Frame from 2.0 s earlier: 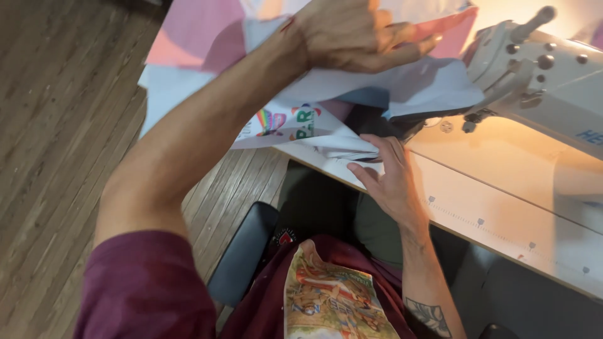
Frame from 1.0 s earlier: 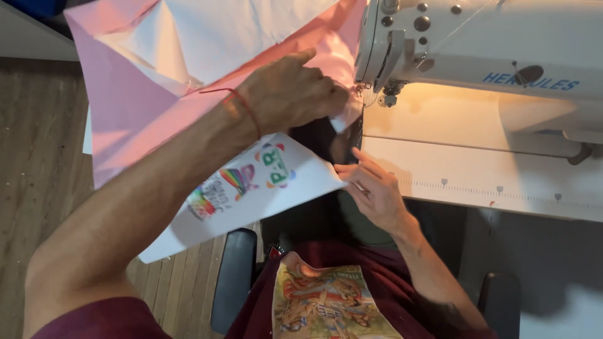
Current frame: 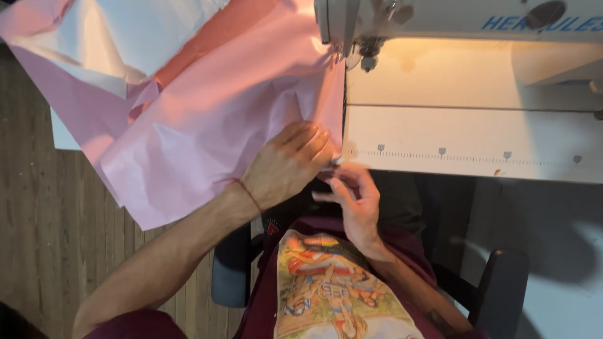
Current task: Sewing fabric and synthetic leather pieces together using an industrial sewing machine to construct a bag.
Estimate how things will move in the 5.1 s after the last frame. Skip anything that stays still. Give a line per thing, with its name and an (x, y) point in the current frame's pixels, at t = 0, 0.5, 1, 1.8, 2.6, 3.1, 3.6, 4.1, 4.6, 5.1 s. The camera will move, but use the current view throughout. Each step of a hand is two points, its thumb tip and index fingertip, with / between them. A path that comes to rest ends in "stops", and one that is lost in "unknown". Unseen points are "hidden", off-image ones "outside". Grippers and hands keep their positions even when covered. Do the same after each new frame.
pink, white and black bag: (198, 99) (199, 92) (187, 92) (192, 93) (195, 84) (206, 92) (219, 91) (228, 89) (225, 86) (211, 82)
left hand: (314, 167)/(324, 145) (315, 151)/(326, 142) (317, 162)/(320, 150) (311, 127)/(330, 102) (302, 152)/(318, 134) (314, 168)/(325, 145) (317, 150)/(320, 134) (321, 150)/(324, 145) (327, 170)/(333, 142) (314, 151)/(306, 142)
right hand: (330, 186)/(332, 173) (313, 177)/(313, 163) (332, 167)/(319, 162) (329, 160)/(336, 147) (327, 165)/(326, 164) (329, 176)/(328, 171) (324, 179)/(328, 169) (320, 177)/(321, 165) (323, 177)/(319, 168) (323, 174)/(323, 170)

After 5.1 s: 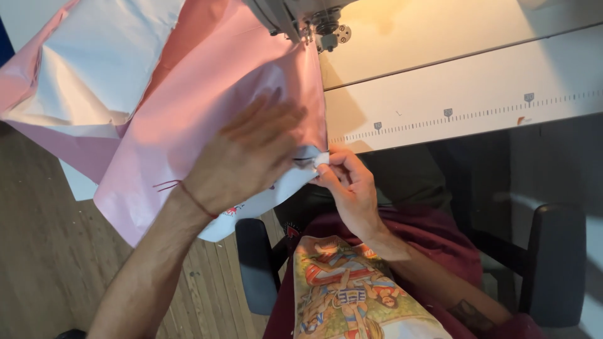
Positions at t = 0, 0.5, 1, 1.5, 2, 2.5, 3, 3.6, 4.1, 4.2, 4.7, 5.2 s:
pink, white and black bag: (179, 108) (177, 106) (183, 112) (180, 112) (171, 127) (173, 136) (185, 132) (182, 120) (178, 105) (176, 100) (179, 94) (171, 90)
left hand: (299, 153)/(289, 145) (316, 137)/(316, 108) (318, 148)/(309, 86) (320, 145)/(308, 88) (320, 173)/(304, 117) (307, 165)/(297, 127) (324, 105)/(305, 67) (311, 99)/(297, 57) (313, 100)/(297, 59) (312, 101)/(297, 61) (311, 96)/(298, 59) (312, 87)/(292, 46)
right hand: (323, 170)/(322, 166) (330, 170)/(326, 172) (330, 175)/(328, 169) (332, 173)/(327, 169) (350, 185)/(345, 179) (363, 189)/(358, 175) (319, 137)/(315, 116) (315, 139)/(318, 103) (317, 137)/(322, 101) (318, 137)/(323, 100) (322, 131)/(323, 93) (317, 120)/(318, 81)

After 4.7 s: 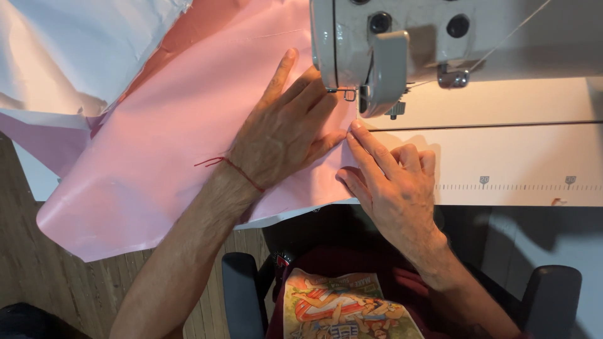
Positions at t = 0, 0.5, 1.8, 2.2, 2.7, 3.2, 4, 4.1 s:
pink, white and black bag: (184, 118) (173, 109) (170, 90) (171, 82) (168, 74) (151, 76) (120, 68) (123, 72)
left hand: (340, 138)/(333, 97) (342, 128)/(327, 79) (339, 77)/(330, 40) (339, 68)/(332, 21) (334, 53)/(336, 2) (324, 82)/(315, 40) (288, 38)/(283, 28) (288, 42)/(288, 31)
right hand: (344, 175)/(354, 137) (341, 164)/(352, 124) (348, 134)/(354, 100) (361, 143)/(349, 117) (363, 131)/(347, 103) (364, 153)/(365, 128) (324, 151)/(303, 130) (312, 154)/(296, 142)

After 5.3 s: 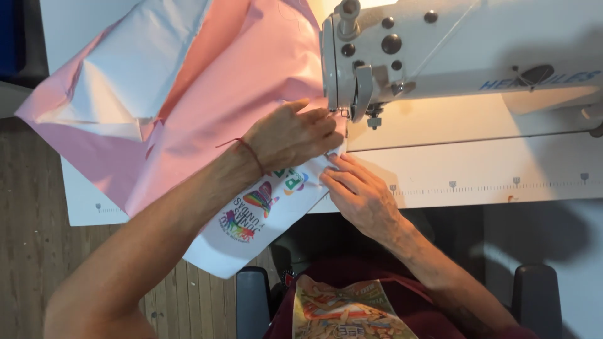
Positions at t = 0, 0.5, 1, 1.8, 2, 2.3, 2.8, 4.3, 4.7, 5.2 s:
pink, white and black bag: (203, 118) (204, 116) (207, 121) (205, 103) (203, 109) (204, 109) (199, 110) (222, 154) (214, 149) (221, 120)
left hand: (322, 140)/(326, 129) (323, 140)/(334, 130) (330, 151)/(341, 136) (316, 144)/(325, 136) (318, 147)/(326, 136) (321, 147)/(336, 134) (322, 146)/(331, 135) (329, 147)/(335, 128) (325, 148)/(330, 135) (316, 125)/(328, 113)
right hand: (330, 185)/(325, 173) (335, 183)/(326, 171) (343, 185)/(332, 173) (328, 180)/(320, 164) (332, 183)/(325, 174) (330, 183)/(325, 173) (332, 179)/(328, 171) (365, 181)/(354, 164) (360, 170)/(349, 156) (357, 162)/(349, 150)

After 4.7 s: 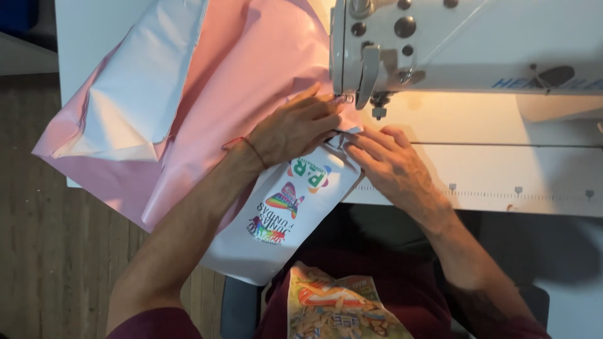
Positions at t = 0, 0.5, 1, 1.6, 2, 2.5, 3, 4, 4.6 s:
pink, white and black bag: (217, 127) (226, 98) (230, 97) (216, 88) (207, 98) (207, 98) (147, 92) (137, 119) (36, 150)
left hand: (328, 139)/(334, 127) (321, 115)/(335, 103) (316, 108)/(322, 103) (327, 136)/(335, 120) (333, 135)/(335, 118) (324, 130)/(327, 115) (226, 141)/(234, 137) (137, 168)/(148, 166) outside
right hand: (361, 166)/(351, 150) (358, 157)/(352, 144) (361, 154)/(356, 143) (348, 165)/(342, 145) (327, 158)/(317, 130) (334, 104)/(327, 79) (286, 142)/(281, 90) (218, 159)/(234, 156) (107, 261)/(110, 219)

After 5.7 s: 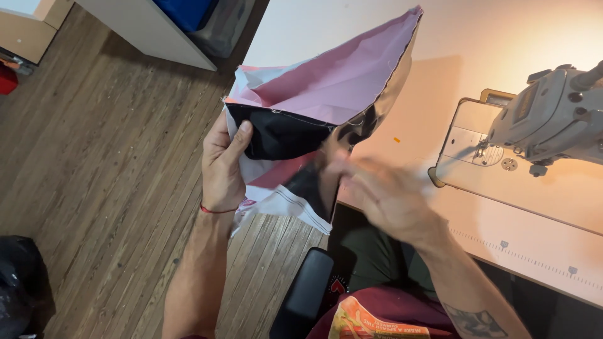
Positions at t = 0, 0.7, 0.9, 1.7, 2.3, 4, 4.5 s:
pink, white and black bag: (311, 118) (272, 117) (255, 129) (183, 239) (241, 256) (258, 234) (236, 238)
left hand: (248, 124)/(256, 108) (229, 178)/(181, 153) (224, 181)/(186, 162) (94, 213)/(22, 196) (280, 239)/(266, 182) unknown
right hand: (347, 183)/(347, 153) (280, 102)/(283, 92) (261, 97)/(265, 85) (277, 196)/(276, 175) (302, 220)/(304, 209) (326, 213)/(351, 218) (332, 260)/(327, 236)

